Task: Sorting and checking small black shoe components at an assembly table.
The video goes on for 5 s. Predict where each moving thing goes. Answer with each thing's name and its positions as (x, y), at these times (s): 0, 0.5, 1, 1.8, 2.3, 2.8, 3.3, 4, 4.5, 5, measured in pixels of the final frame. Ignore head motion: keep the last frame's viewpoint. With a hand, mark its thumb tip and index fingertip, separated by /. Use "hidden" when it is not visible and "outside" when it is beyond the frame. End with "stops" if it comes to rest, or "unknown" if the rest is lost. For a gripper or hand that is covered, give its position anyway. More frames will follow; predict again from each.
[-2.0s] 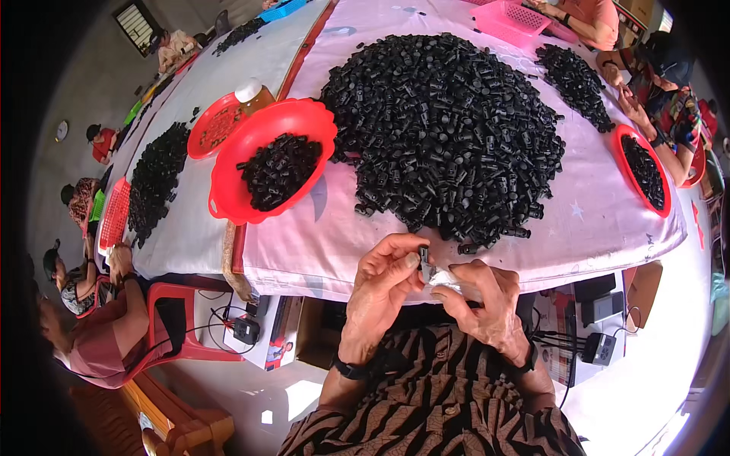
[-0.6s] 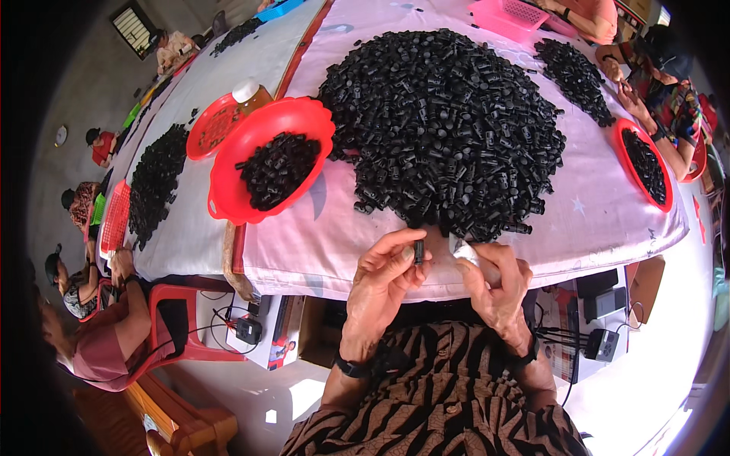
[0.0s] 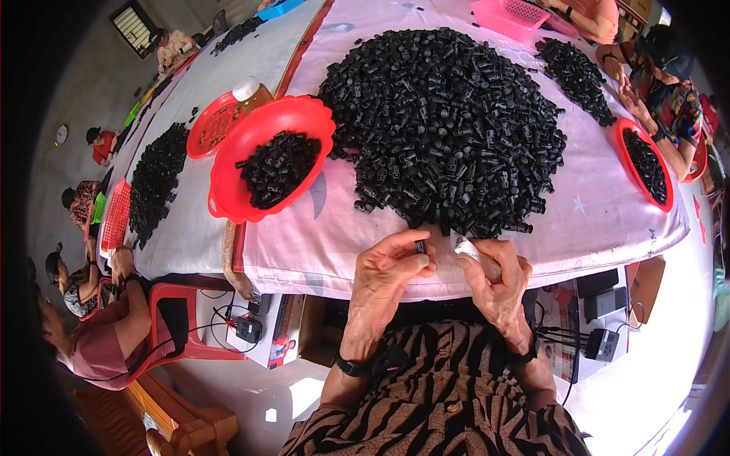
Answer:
small blade with white-wrapped handle: (469, 251) (451, 273) (449, 274) (446, 276) (446, 274) (442, 269) (523, 217) (552, 199) (546, 197) (543, 198)
small black plastic component: (421, 247) (423, 254) (422, 256) (423, 255) (424, 256) (427, 258) (424, 254) (425, 248) (423, 251) (421, 263)
left hand: (422, 256)/(425, 235) (410, 252)/(424, 235) (411, 252)/(424, 238) (411, 255)/(421, 241) (411, 254)/(420, 242) (416, 257)/(424, 243) (415, 252)/(425, 236) (430, 265)/(430, 235) (426, 262)/(429, 242) (408, 244)/(427, 248)
right hand: (461, 259)/(479, 247) (439, 284)/(461, 267) (440, 284)/(460, 268) (437, 288)/(458, 272) (439, 285)/(458, 271) (435, 282)/(452, 269) (522, 223)/(529, 223) (553, 202)/(550, 209) (546, 203)/(545, 210) (544, 203)/(543, 211)

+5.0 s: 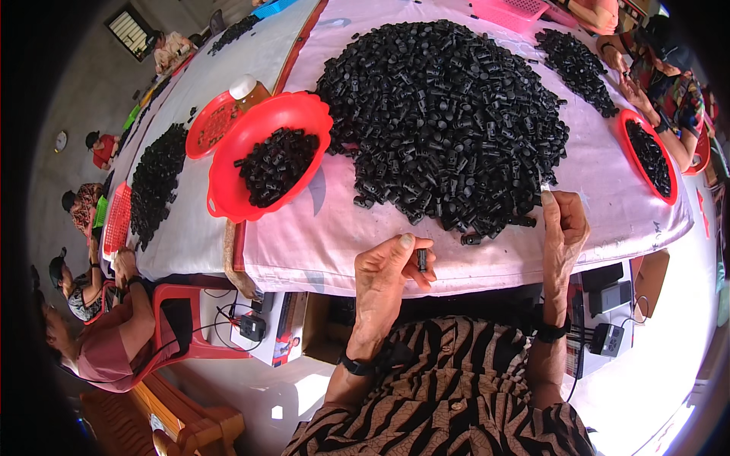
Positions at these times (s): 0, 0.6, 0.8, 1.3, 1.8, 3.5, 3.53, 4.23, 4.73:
small blade with white-wrapped handle: (546, 190) (546, 189) (534, 202) (448, 264) (447, 265) (531, 200) (531, 201) (527, 201) (524, 201)
small black plastic component: (422, 259) (422, 244) (419, 247) (419, 244) (422, 250) hidden hidden hidden hidden
small black plastic component: hidden hidden hidden hidden hidden (421, 220) (422, 222) (416, 233) (408, 237)
left hand: (408, 240)/(428, 243) (423, 252)/(429, 231) (410, 247)/(420, 227) (411, 245)/(419, 228) (412, 248)/(420, 237) (424, 229)/(417, 211) (425, 230)/(418, 212) (428, 253)/(420, 213) (417, 253)/(412, 222)
right hand: (547, 196)/(546, 204) (546, 196)/(547, 202) (536, 210)/(539, 212) (442, 274)/(461, 258) (441, 274)/(459, 260) (533, 211)/(538, 213) (533, 210)/(538, 213) (527, 209)/(536, 211) (525, 210)/(534, 213)

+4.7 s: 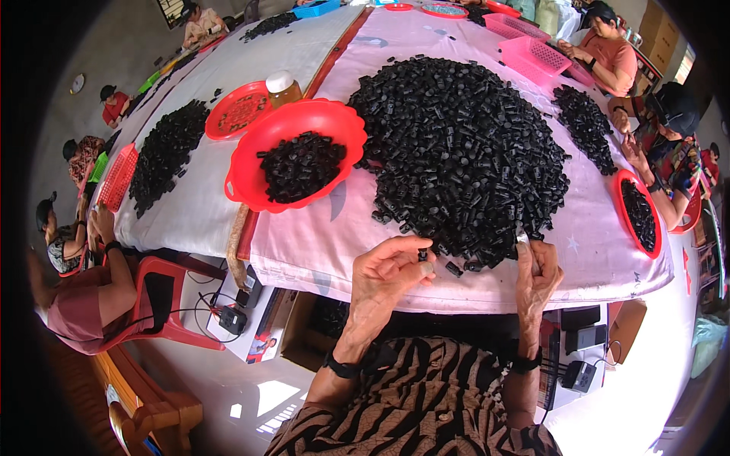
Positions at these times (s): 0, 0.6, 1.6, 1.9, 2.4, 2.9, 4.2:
small blade with white-wrapped handle: (522, 239) (521, 239) (521, 238) (495, 262) (449, 290) stops
small black plastic component: (423, 254) (430, 258) (421, 262) (426, 264) (428, 268) stops
left hand: (429, 269)/(429, 242) (423, 259)/(432, 243) (419, 261)/(426, 248) (417, 259)/(428, 245) (417, 262)/(430, 251) (421, 265)/(433, 252) (416, 264)/(425, 262)
right hand: (522, 247)/(529, 251) (521, 248)/(528, 249) (521, 248)/(528, 249) (494, 269)/(505, 264) (442, 299)/(463, 285) stops

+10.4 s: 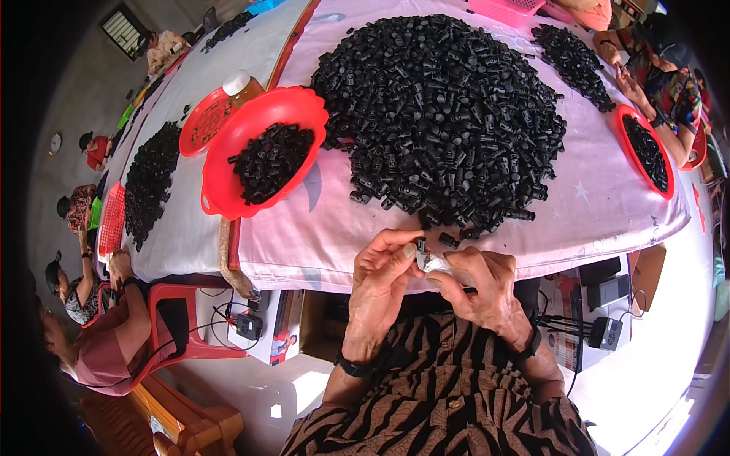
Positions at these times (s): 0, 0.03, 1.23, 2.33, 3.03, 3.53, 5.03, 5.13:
small blade with white-wrapped handle: (437, 264) (437, 265) (521, 193) (517, 192) (513, 196) (512, 197) (509, 198) (504, 205)
small black plastic component: (448, 241) (448, 241) (448, 241) (448, 241) (436, 227) (430, 222) (412, 228) (412, 228)
left hand: (411, 249)/(418, 234) (411, 249)/(418, 234) (426, 251)/(427, 222) (420, 242)/(429, 228) (431, 238)/(436, 211) (431, 239)/(425, 212) (397, 229)/(410, 207) (398, 230)/(409, 207)
right hand: (435, 275)/(453, 261) (435, 275)/(453, 261) (522, 202)/(528, 205) (518, 203)/(524, 204) (513, 206)/(523, 205) (511, 207)/(522, 206) (509, 208)/(522, 206) (503, 214)/(516, 210)

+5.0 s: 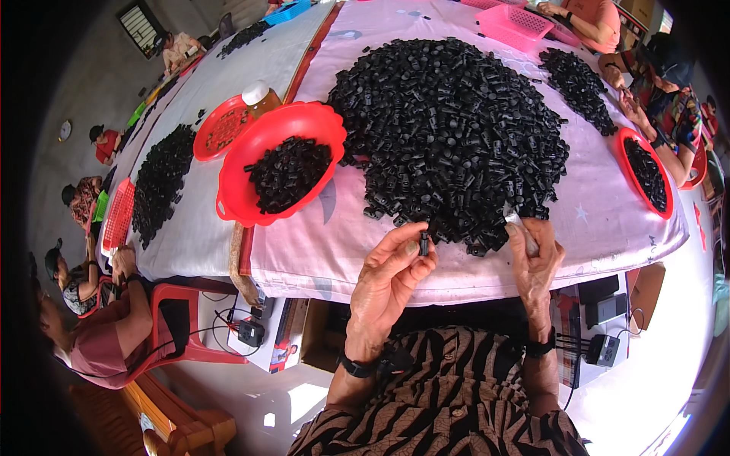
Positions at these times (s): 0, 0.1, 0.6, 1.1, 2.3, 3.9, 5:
small blade with white-wrapped handle: (513, 219) (508, 225) (456, 271) (455, 269) (453, 274) (448, 278) (446, 274)
small black plastic component: (423, 244) (423, 244) (430, 249) (435, 249) (437, 254) stops
left hand: (409, 244)/(421, 224) (409, 245)/(420, 224) (417, 249)/(426, 231) (422, 251)/(431, 233) (423, 256)/(434, 239) (423, 257)/(433, 245) (424, 260)/(436, 247)
right hand: (513, 228)/(525, 227) (507, 234)/(520, 230) (450, 283)/(473, 267) (450, 280)/(472, 267) (447, 286)/(470, 272) (444, 290)/(463, 277) (442, 287)/(461, 277)

